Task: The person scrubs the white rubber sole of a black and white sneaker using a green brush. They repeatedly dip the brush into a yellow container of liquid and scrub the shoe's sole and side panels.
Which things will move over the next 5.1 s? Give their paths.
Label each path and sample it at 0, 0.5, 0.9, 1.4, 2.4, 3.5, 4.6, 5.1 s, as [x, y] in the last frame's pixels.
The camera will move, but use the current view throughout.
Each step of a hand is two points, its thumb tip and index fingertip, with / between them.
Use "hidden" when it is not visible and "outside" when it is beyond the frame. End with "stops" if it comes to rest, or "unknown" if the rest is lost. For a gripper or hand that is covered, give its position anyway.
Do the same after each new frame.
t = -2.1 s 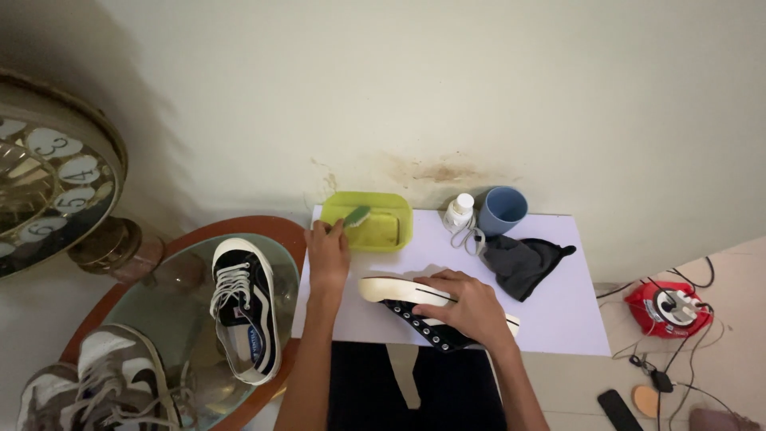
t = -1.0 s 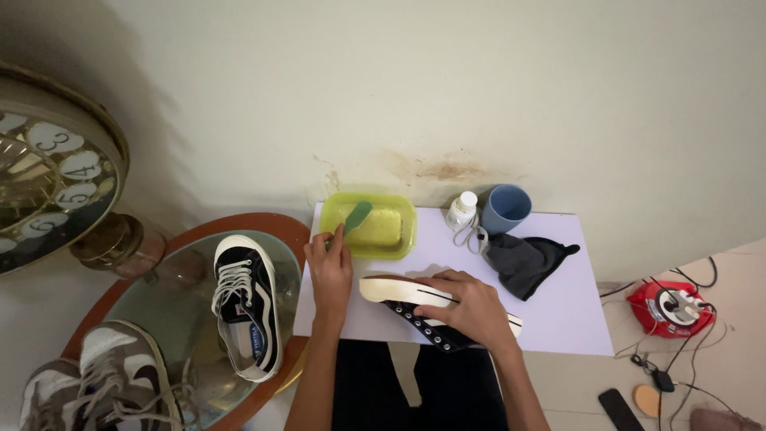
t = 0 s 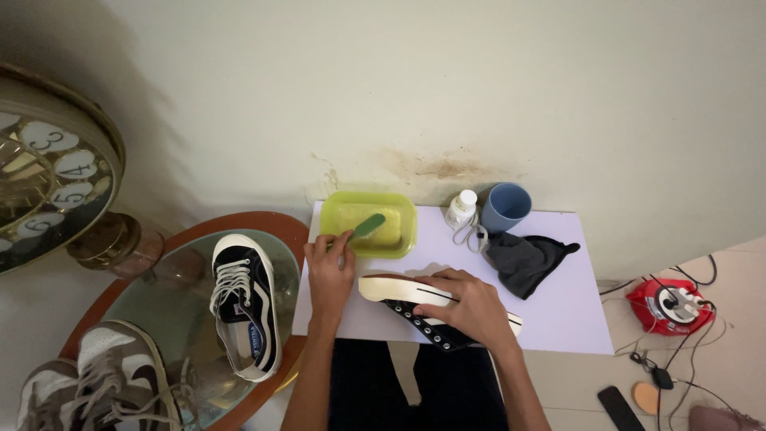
green scrub brush: [359, 231] [362, 238] [363, 243] [366, 246] [361, 223] [398, 277] [460, 304] [365, 286]
left hand: [346, 247]/[352, 233] [348, 249]/[355, 239] [347, 248]/[357, 243] [352, 249]/[358, 245] [352, 238]/[354, 225] [390, 276]/[389, 272] [451, 300]/[449, 295] [359, 298]/[350, 287]
right hand: [418, 313]/[418, 283] [417, 313]/[418, 281] [419, 312]/[418, 282] [416, 312]/[417, 280] [418, 312]/[418, 281] [421, 303]/[422, 273] [483, 323]/[487, 293] [468, 301]/[486, 252]

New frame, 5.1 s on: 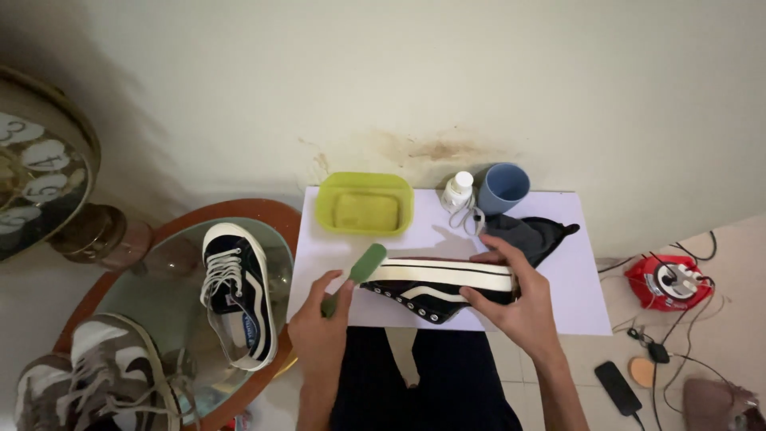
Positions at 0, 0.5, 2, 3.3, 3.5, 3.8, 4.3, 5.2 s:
green scrub brush: [358, 274] [401, 283] [389, 272] [444, 295] [405, 280] [401, 282] [375, 289] [384, 291]
black and white sneaker without laces: [437, 285] [417, 276] [417, 277] [409, 289] [409, 292] [408, 291] [407, 289] [406, 286]
left hand: [352, 287]/[342, 276] [397, 303]/[396, 289] [384, 290]/[383, 299] [426, 298]/[426, 301] [374, 294]/[393, 279] [388, 285]/[387, 283] [379, 309]/[371, 311] [385, 312]/[388, 308]
right hand: [463, 289]/[482, 238] [462, 245]/[457, 216] [500, 243]/[470, 223] [476, 265]/[461, 266] [475, 265]/[462, 265] [479, 266]/[462, 268] stops

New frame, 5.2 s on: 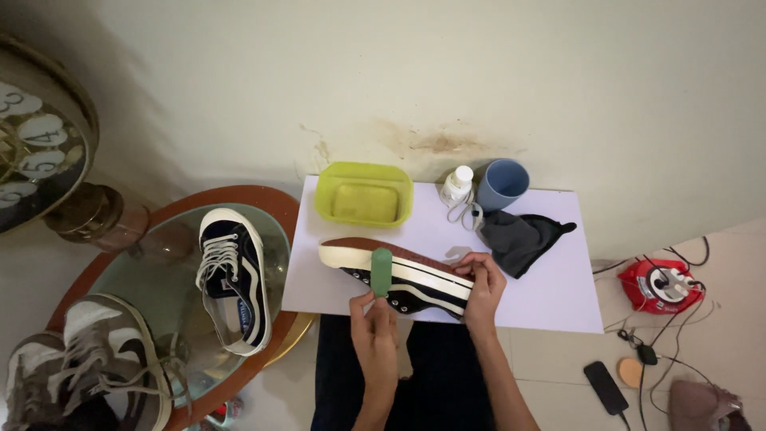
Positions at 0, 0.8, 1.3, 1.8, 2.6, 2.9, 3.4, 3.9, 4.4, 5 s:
green scrub brush: [381, 281] [377, 278] [386, 270] [414, 281] [387, 274] [452, 292] [450, 297] [442, 297] [420, 286] [374, 268]
left hand: [381, 303]/[384, 299] [382, 301]/[381, 295] [389, 291]/[394, 288] [418, 301]/[411, 286] [389, 289]/[375, 262] [446, 304]/[445, 279] [445, 312]/[446, 284] [437, 312]/[436, 284] [418, 301]/[418, 270] [374, 281]/[359, 251]

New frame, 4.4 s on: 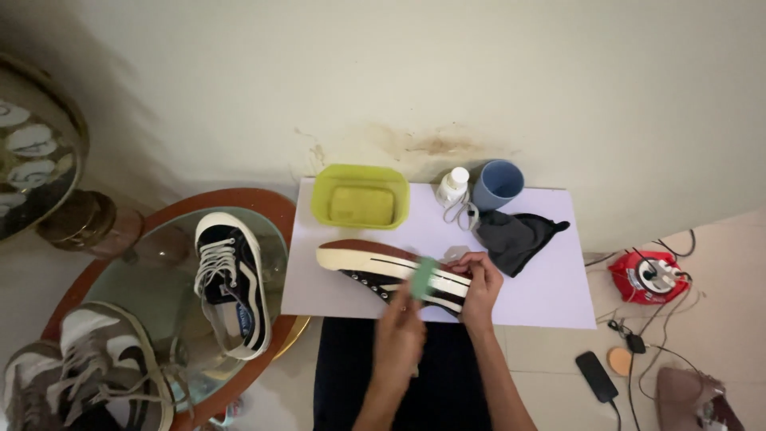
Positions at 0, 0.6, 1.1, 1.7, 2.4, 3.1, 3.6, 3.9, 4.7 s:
green scrub brush: [418, 289] [373, 272] [364, 269] [414, 280] [390, 273] [367, 267] [359, 270] [436, 300] [376, 277]
left hand: [416, 303]/[416, 272] [373, 285]/[357, 255] [368, 286]/[351, 255] [411, 292]/[406, 259] [391, 296]/[378, 262] [371, 295]/[352, 257] [364, 293]/[343, 258] [428, 313]/[433, 277] [375, 294]/[359, 264]

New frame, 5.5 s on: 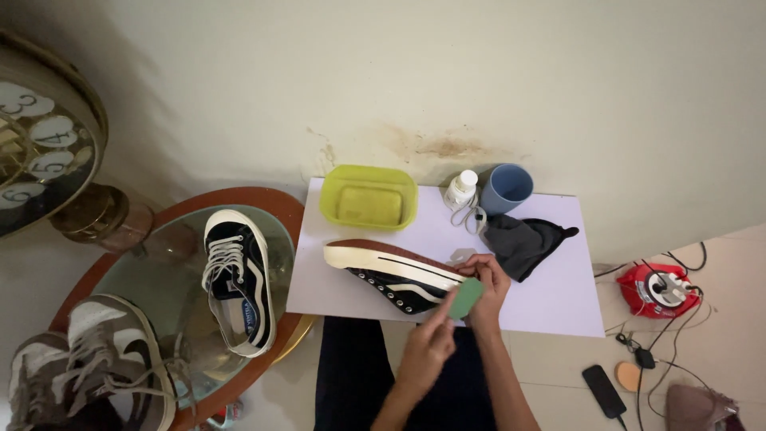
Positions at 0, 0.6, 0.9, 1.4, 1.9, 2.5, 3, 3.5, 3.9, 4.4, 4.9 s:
green scrub brush: [460, 306] [436, 301] [390, 283] [391, 280] [400, 279] [454, 297] [471, 309] [473, 310] [420, 285] [413, 281] [444, 294]
left hand: [448, 320]/[450, 286] [427, 316]/[428, 285] [393, 302]/[378, 272] [397, 303]/[378, 271] [401, 298]/[388, 270] [447, 322]/[446, 285] [465, 325]/[466, 294] [467, 327]/[468, 296] [421, 310]/[415, 277] [411, 296]/[402, 266] [437, 314]/[437, 278]

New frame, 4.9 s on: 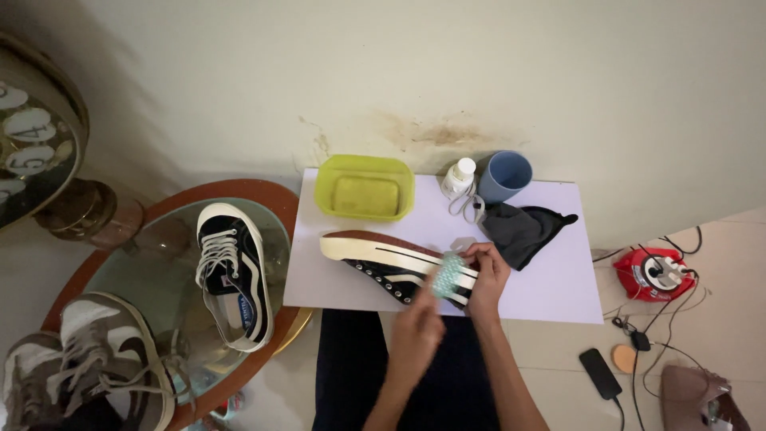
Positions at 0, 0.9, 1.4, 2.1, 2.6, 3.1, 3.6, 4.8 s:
green scrub brush: [443, 285] [456, 288] [452, 287] [446, 288] [457, 298] [462, 301] [438, 288] [400, 275]
left hand: [436, 305]/[435, 268] [449, 312]/[450, 271] [446, 313]/[443, 273] [437, 313]/[439, 275] [448, 313]/[451, 284] [453, 314]/[457, 285] [431, 303]/[432, 274] [397, 293]/[390, 264]

